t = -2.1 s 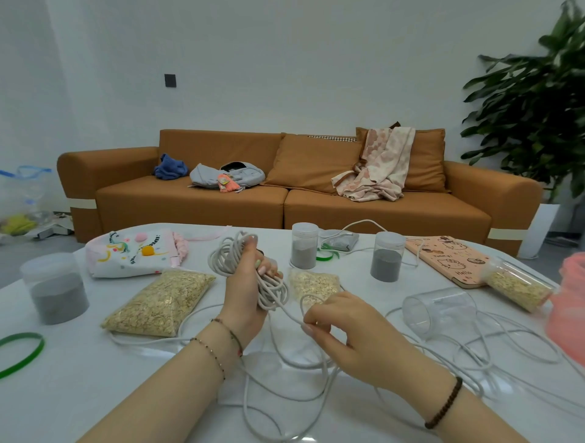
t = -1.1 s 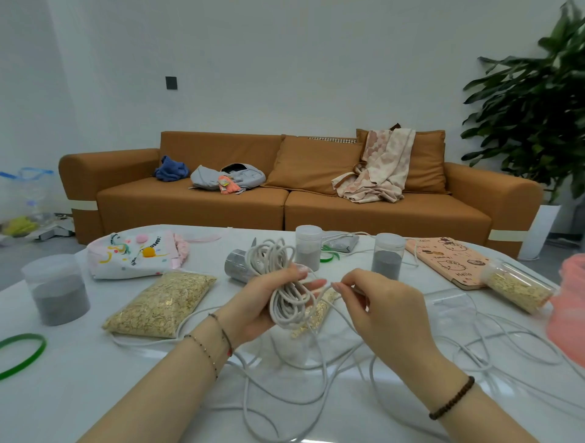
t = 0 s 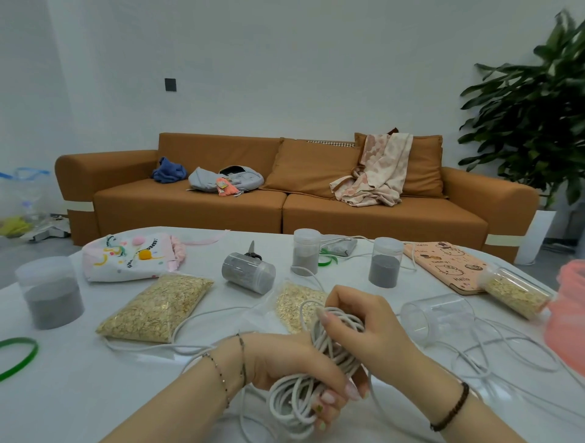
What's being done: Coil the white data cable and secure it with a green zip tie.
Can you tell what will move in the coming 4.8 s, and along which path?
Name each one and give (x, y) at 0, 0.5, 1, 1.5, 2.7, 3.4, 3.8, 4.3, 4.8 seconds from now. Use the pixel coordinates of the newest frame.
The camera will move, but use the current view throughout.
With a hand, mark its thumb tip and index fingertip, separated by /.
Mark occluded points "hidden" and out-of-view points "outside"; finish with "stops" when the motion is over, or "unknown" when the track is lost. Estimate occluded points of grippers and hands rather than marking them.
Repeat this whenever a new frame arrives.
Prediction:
white data cable: (315, 370) (339, 351) (316, 315) (212, 263) (290, 288) (283, 284) (254, 274) (269, 275) (296, 310)
left hand: (354, 388)/(364, 389) (373, 372)/(366, 359) (355, 299)/(333, 316) (215, 232)/(220, 252) (314, 265)/(308, 284) (299, 272)/(292, 286) (252, 239)/(264, 261) (277, 242)/(283, 254) (321, 316)/(322, 309)
right hand: (316, 315)/(333, 326) (347, 286)/(368, 311) (352, 272)/(356, 298) (357, 269)/(373, 294) (340, 284)/(331, 258) (306, 318)/(294, 306) (298, 334)/(307, 343) (320, 307)/(356, 322) (337, 308)/(355, 303)

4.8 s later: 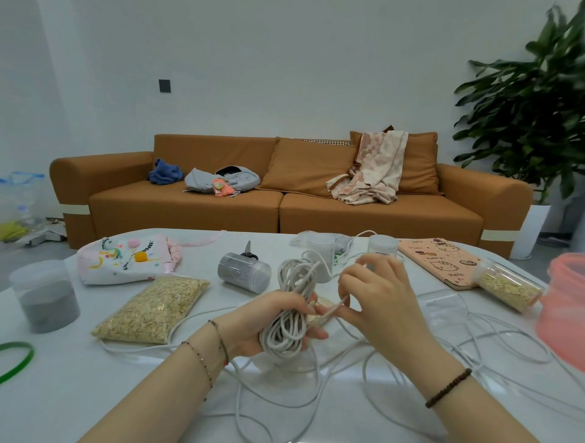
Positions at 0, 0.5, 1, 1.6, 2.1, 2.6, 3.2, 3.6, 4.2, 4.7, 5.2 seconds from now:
white data cable: (291, 309) (273, 303) (282, 293) (296, 300) (317, 318) (297, 310) (278, 288) (261, 274) (263, 277) (288, 304) (246, 269)
left hand: (315, 314)/(316, 307) (303, 302)/(312, 303) (314, 285)/(303, 289) (312, 265)/(316, 305) (349, 307)/(329, 323) (322, 279)/(318, 312) (291, 261)/(297, 282) (261, 249)/(274, 267) (285, 245)/(285, 258) (321, 291)/(323, 306) (264, 243)/(265, 258)
right hand: (331, 305)/(349, 300) (382, 259)/(390, 275) (362, 258)/(352, 267) (364, 262)/(360, 290) (361, 257)/(360, 279) (328, 289)/(333, 306) (298, 330)/(310, 336) (288, 340)/(295, 348) (305, 314)/(352, 318) (322, 291)/(343, 300) (337, 275)/(342, 293)

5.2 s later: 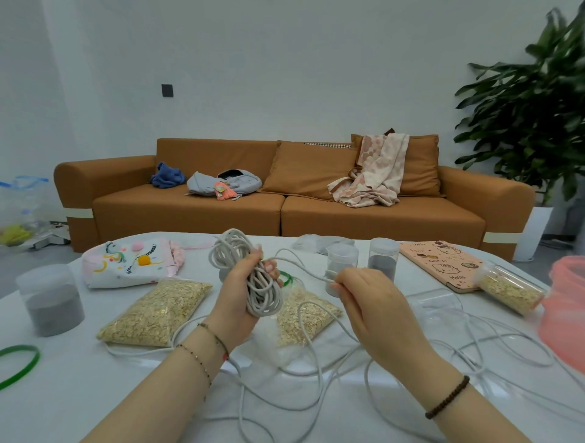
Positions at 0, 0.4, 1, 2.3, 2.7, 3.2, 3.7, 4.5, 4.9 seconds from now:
white data cable: (249, 272) (301, 304) (296, 308) (258, 269) (272, 275) (288, 298) (308, 326) (238, 264) (227, 270)
left hand: (267, 247)/(268, 262) (335, 311)/(322, 305) (335, 321)/(329, 309) (283, 249)/(279, 264) (304, 264)/(291, 278) (312, 294)/(306, 292) (338, 337)/(326, 335) (254, 248)/(255, 256) (243, 249)/(239, 259)
right hand: (339, 278)/(344, 296) (357, 270)/(356, 284) (385, 254)/(382, 283) (324, 296)/(342, 316) (302, 325)/(315, 336) (330, 283)/(329, 247) (323, 297)/(314, 255) (296, 323)/(295, 330) (293, 334)/(293, 338)

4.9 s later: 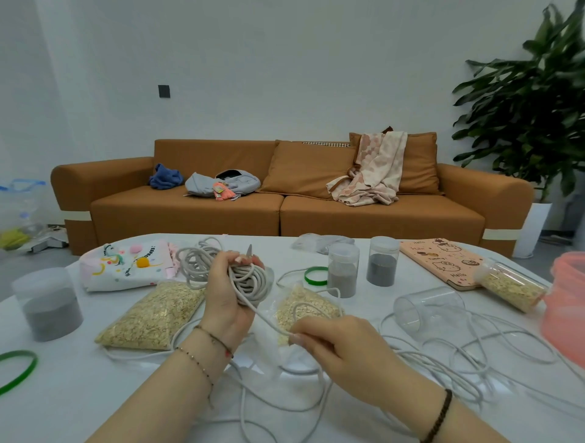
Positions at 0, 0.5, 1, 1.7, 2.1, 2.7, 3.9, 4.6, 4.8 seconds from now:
white data cable: (226, 271) (284, 297) (290, 311) (258, 275) (298, 301) (278, 289) (297, 309) (296, 297) (313, 295)
left hand: (242, 250)/(238, 260) (310, 290)/(311, 296) (315, 319)/(316, 326) (282, 268)/(281, 271) (335, 281)/(317, 296) (289, 256)/(294, 280) (333, 308)/(326, 311) (329, 298)/(321, 295) (315, 295)/(314, 292)
right hand: (294, 335)/(294, 339) (311, 308)/(334, 311) (320, 292)/(349, 305) (359, 261)/(352, 281) (339, 276)/(338, 294) (303, 315)/(303, 312) (328, 284)/(354, 300) (362, 262)/(360, 288) (355, 265)/(350, 287)

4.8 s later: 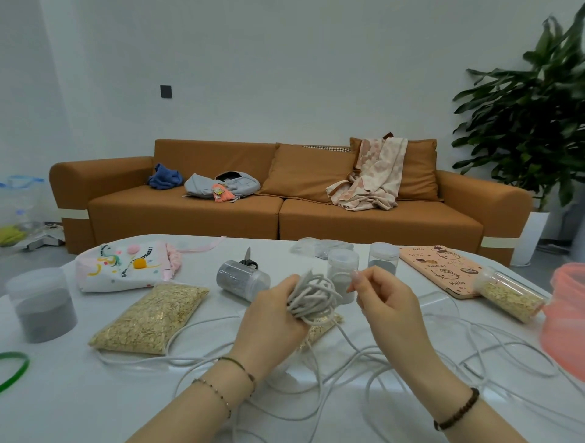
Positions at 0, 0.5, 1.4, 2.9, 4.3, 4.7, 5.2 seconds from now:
white data cable: (312, 301) (279, 279) (298, 290) (290, 285) (346, 318) (340, 313) (340, 325)
left hand: (313, 301)/(313, 298) (292, 288)/(288, 278) (318, 295)/(295, 289) (312, 281)/(313, 281) (360, 352)/(343, 313) (352, 345)/(331, 303) (351, 360)/(348, 348)
right hand: (355, 272)/(350, 294) (346, 284)/(336, 296) (329, 294)/(323, 293) (317, 306)/(315, 300) (344, 292)/(354, 294) (340, 291)/(341, 292) (335, 295)/(342, 297)

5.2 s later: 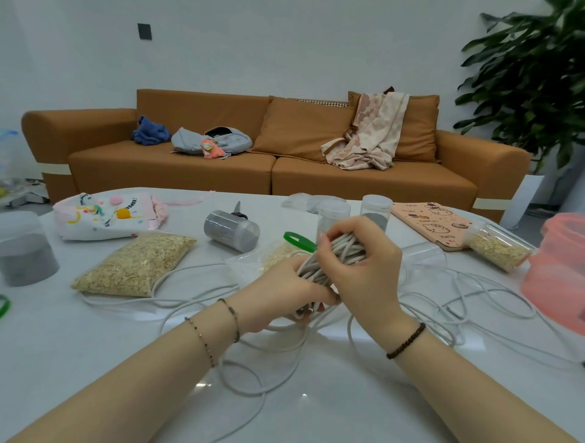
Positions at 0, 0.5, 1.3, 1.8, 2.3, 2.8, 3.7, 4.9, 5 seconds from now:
white data cable: (327, 267) (316, 256) (236, 208) (264, 218) (271, 223) (274, 226) (295, 223) (307, 215) (308, 213)
green zip tie: (300, 241) (300, 241) (283, 232) (329, 234) (319, 241) (319, 263) (325, 270) stops
left hand: (337, 301)/(335, 289) (320, 286)/(318, 280) (260, 224)/(252, 221) (286, 239)/(280, 236) (291, 241)/(284, 241) (295, 245)/(291, 245) (309, 251)/(311, 240) (305, 217)/(308, 221) (305, 215)/(311, 218)
right hand: (323, 237)/(330, 238) (327, 216)/(325, 208) (277, 238)/(292, 242) (330, 224)/(319, 215) (313, 222)/(307, 227) (318, 221)/(312, 211) (309, 236)/(311, 230) (310, 229)/(314, 231) (308, 226)/(313, 234)

